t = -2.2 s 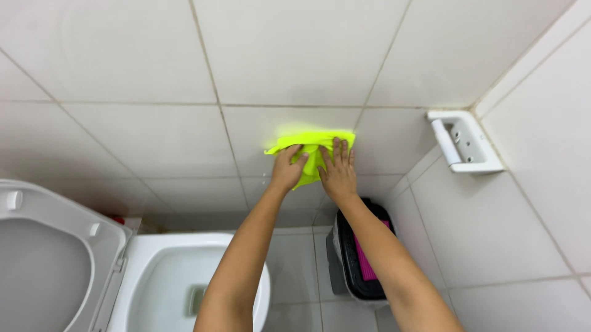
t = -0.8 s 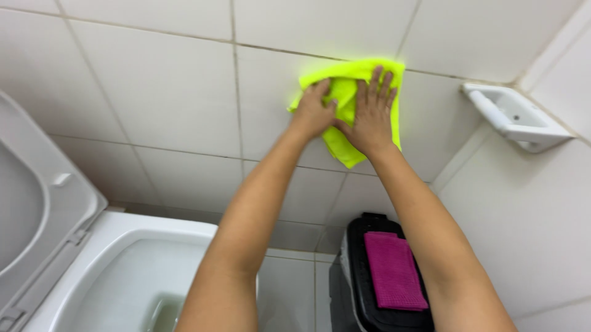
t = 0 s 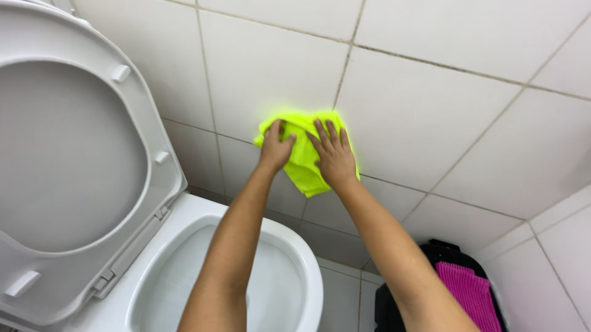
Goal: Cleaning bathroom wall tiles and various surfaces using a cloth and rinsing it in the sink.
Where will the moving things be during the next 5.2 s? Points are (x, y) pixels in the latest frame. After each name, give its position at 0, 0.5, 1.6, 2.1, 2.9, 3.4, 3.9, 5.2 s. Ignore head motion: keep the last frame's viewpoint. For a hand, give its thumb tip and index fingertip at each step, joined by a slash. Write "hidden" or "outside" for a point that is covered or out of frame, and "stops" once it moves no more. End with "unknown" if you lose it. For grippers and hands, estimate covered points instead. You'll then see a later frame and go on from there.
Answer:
neon yellow cloth: (305, 149) (259, 58) (507, 187) (401, 206) outside hidden hidden hidden
left hand: (294, 136)/(281, 121) (271, 46)/(248, 23) (502, 205)/(516, 190) (402, 224)/(406, 208) outside unknown
right hand: (315, 164)/(309, 131) (272, 88)/(263, 32) (509, 197)/(538, 181) (407, 216)/(413, 208) outside unknown

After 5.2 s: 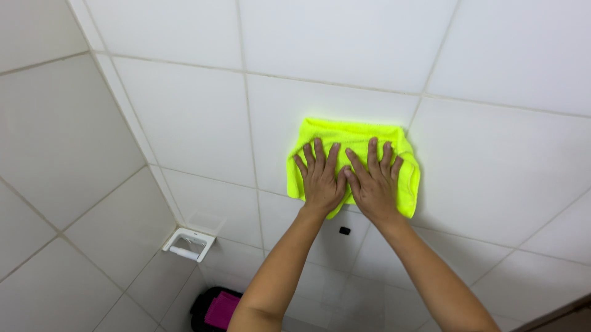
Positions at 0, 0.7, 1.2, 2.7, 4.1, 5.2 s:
neon yellow cloth: (353, 164) (278, 142) (280, 231) (167, 134) (314, 130) (289, 242)
left hand: (345, 171)/(335, 147) (277, 148)/(260, 127) (277, 240)/(267, 225) (166, 139)/(149, 123) (305, 137)/(302, 110) (290, 257)/(285, 240)
right hand: (347, 176)/(350, 155) (281, 154)/(272, 132) (290, 246)/(280, 230) (173, 151)/(160, 126) (314, 147)/(316, 118) (305, 261)/(296, 241)

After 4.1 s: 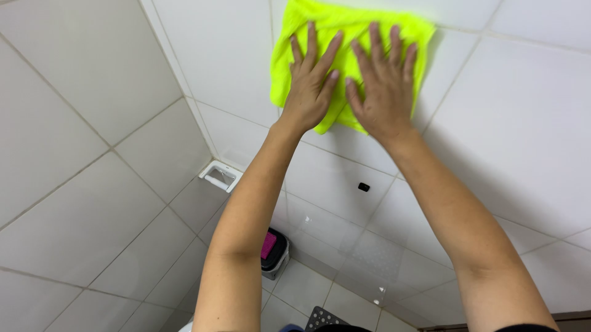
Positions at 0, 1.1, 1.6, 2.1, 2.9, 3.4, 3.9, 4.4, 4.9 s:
neon yellow cloth: (347, 63) (313, 186) (384, 222) (510, 172) (493, 201) (514, 124) outside outside outside
left hand: (336, 72)/(337, 36) (312, 200)/(310, 183) (383, 245)/(386, 221) (515, 171)/(506, 142) (509, 218)/(503, 197) (510, 122)/(486, 86) outside outside outside
right hand: (345, 84)/(352, 47) (325, 206)/(319, 185) (401, 248)/(399, 226) (533, 202)/(545, 163) (499, 235)/(516, 211) (542, 149)/(558, 107) outside outside outside

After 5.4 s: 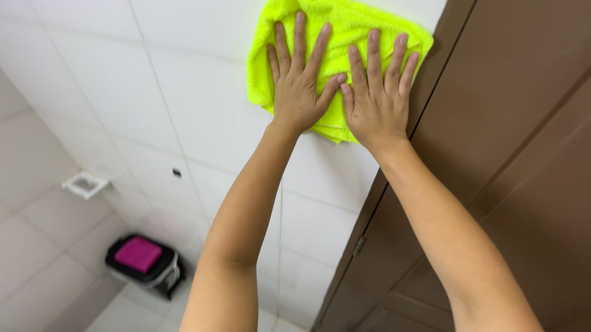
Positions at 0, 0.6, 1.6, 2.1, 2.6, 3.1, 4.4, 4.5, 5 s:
neon yellow cloth: (334, 65) (302, 204) (290, 186) (296, 252) (294, 281) (248, 218) (229, 252) (220, 244) (177, 201)
left hand: (346, 75)/(327, 29) (311, 213)/(296, 194) (294, 197)/(280, 173) (299, 259)/(293, 246) (296, 289)/(289, 276) (252, 225)/(241, 208) (224, 249)/(221, 245) (219, 242)/(216, 238) (183, 202)/(185, 192)
right hand: (344, 85)/(352, 45) (316, 219)/(312, 202) (299, 205)/(295, 186) (307, 266)/(304, 252) (309, 301)/(302, 286) (258, 240)/(256, 221) (240, 268)/(231, 256) (235, 264)/(227, 251) (189, 229)/(185, 212)

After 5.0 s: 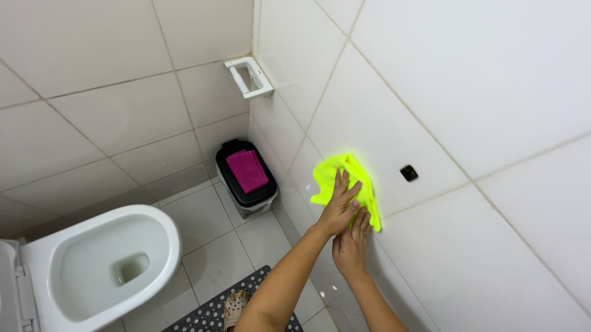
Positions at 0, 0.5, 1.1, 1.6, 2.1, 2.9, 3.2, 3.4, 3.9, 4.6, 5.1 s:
neon yellow cloth: (347, 188) (321, 181) (316, 159) (288, 142) (276, 128) (336, 229) (348, 216) (360, 216) (416, 278) outside outside
left hand: (361, 202)/(364, 185) (328, 183)/(321, 170) (323, 168)/(322, 154) (288, 141)/(287, 135) (271, 121)/(271, 116) (339, 228)/(341, 221) (365, 236)/(368, 220) (379, 243)/(382, 222) (436, 314)/(439, 286) outside outside
right hand: (340, 232)/(349, 209) (321, 219)/(326, 195) (309, 198)/(322, 175) (286, 171)/(288, 152) (279, 152)/(277, 134) (328, 262)/(337, 239) (342, 257)/(355, 235) (359, 256)/(376, 242) (435, 313)/(434, 310) outside outside

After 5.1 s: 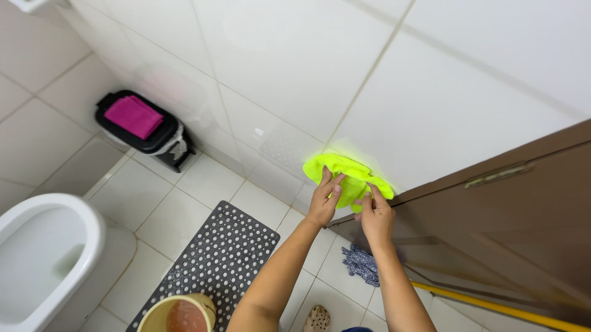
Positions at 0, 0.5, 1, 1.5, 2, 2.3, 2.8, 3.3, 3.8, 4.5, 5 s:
neon yellow cloth: (347, 180) (326, 195) (312, 197) (303, 149) (276, 171) (265, 156) (247, 135) (232, 140) (193, 106) (241, 150) (318, 191)
left hand: (340, 186)/(344, 175) (315, 200)/(318, 190) (306, 196)/(305, 186) (308, 159)/(309, 142) (271, 167)/(265, 155) (266, 154)/(262, 139) (254, 134)/(239, 118) (234, 132)/(220, 123) (194, 99)/(174, 92) (236, 143)/(224, 138) (313, 185)/(300, 176)
right hand: (366, 191)/(368, 180) (333, 204)/(340, 199) (317, 208)/(320, 198) (315, 166)/(323, 152) (278, 181)/(278, 165) (272, 160)/(276, 147) (257, 140)/(261, 128) (241, 142)/(240, 135) (209, 109)/(204, 103) (249, 145)/(247, 144) (325, 190)/(324, 187)

